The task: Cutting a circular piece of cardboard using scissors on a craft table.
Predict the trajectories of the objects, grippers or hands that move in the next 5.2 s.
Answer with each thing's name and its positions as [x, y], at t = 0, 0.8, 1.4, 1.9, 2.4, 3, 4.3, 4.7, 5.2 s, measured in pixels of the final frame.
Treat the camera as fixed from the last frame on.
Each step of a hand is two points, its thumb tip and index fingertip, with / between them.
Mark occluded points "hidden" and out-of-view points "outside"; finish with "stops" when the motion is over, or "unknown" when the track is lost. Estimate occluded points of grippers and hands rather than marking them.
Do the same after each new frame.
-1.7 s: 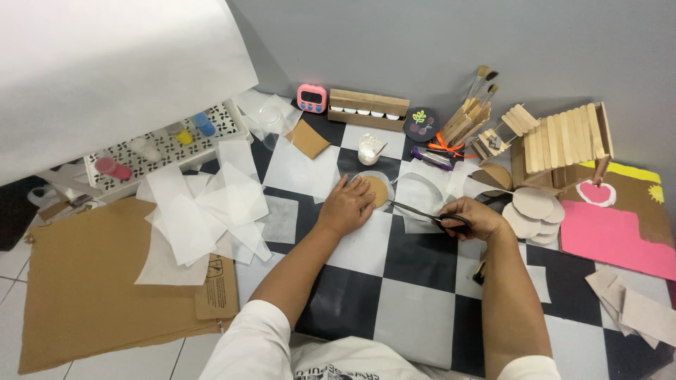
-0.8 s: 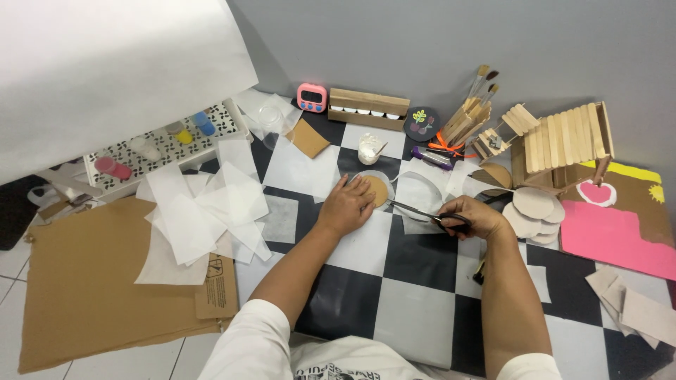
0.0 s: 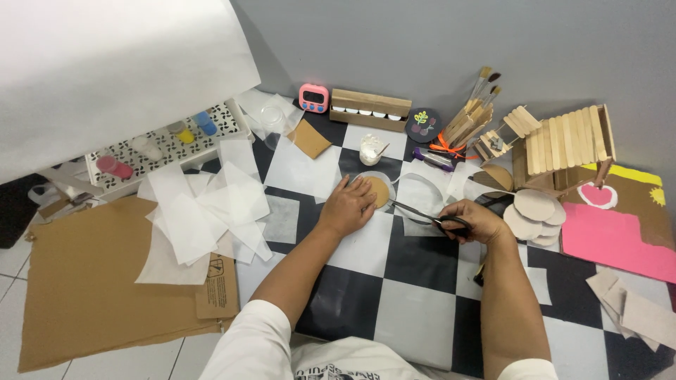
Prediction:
left hand: [375, 205]/[378, 197] [375, 205]/[377, 197] [374, 206]/[376, 196] [369, 204]/[374, 196] [368, 204]/[375, 196] [372, 189]/[369, 195] stops

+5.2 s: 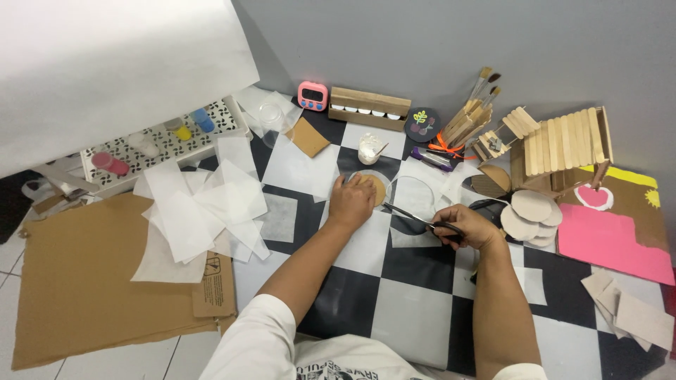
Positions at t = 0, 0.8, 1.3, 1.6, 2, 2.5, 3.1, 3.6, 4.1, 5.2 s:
black-handled scissors: [425, 223] [425, 221] [424, 221] [424, 221] [423, 221] [423, 223] [437, 227] [454, 230] [503, 238] [435, 231]
curved white paper offcut: [423, 192] [423, 192] [423, 192] [423, 192] [423, 192] [423, 192] [423, 192] [420, 203] [446, 201] [446, 201]
right hand: [431, 234]/[433, 233] [431, 231]/[432, 231] [431, 230]/[431, 230] [430, 231]/[431, 231] [430, 231]/[431, 231] [430, 232]/[431, 233] [441, 238]/[442, 238] [457, 241]/[458, 240] [501, 242]/[499, 249] [439, 245]/[436, 239]

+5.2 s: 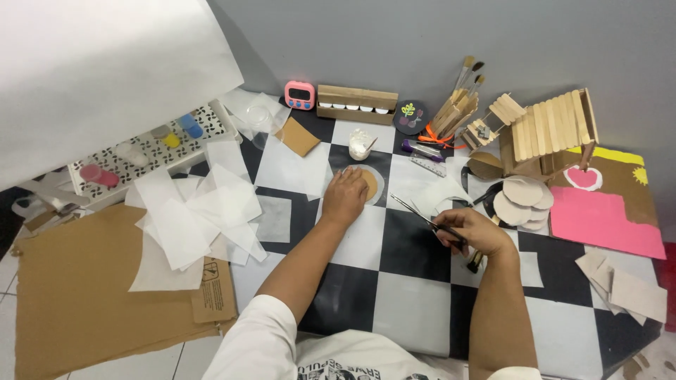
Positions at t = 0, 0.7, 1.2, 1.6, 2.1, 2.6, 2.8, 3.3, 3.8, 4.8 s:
black-handled scissors: [430, 223] [417, 221] [415, 221] [416, 220] [415, 221] [415, 220] [415, 220] [421, 221] [416, 224] [416, 221]
right hand: [435, 236]/[431, 230] [419, 229]/[416, 230] [419, 230]/[415, 228] [419, 230]/[415, 229] [418, 232]/[414, 229] [419, 230]/[415, 228] [418, 231]/[415, 229] [424, 234]/[422, 233] [417, 234]/[416, 236] [416, 229]/[415, 233]

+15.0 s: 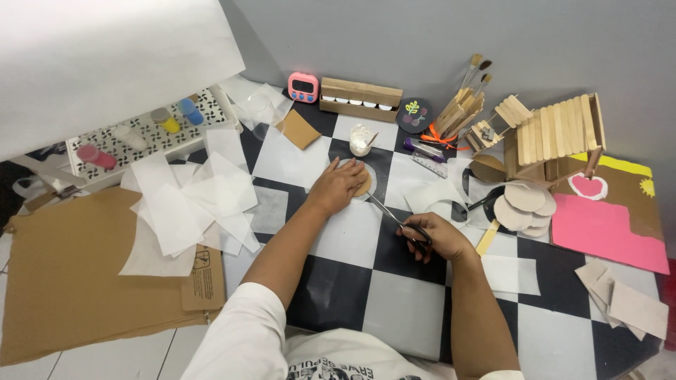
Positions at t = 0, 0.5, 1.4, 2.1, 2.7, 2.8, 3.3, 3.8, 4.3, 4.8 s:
right hand: [399, 230]/[399, 236] [397, 233]/[399, 237] [398, 238]/[402, 240] [399, 234]/[400, 238] [393, 233]/[393, 237] [393, 233]/[393, 238] [386, 239]/[389, 241] [389, 238]/[390, 241] [393, 240]/[395, 244] [396, 231]/[397, 239]

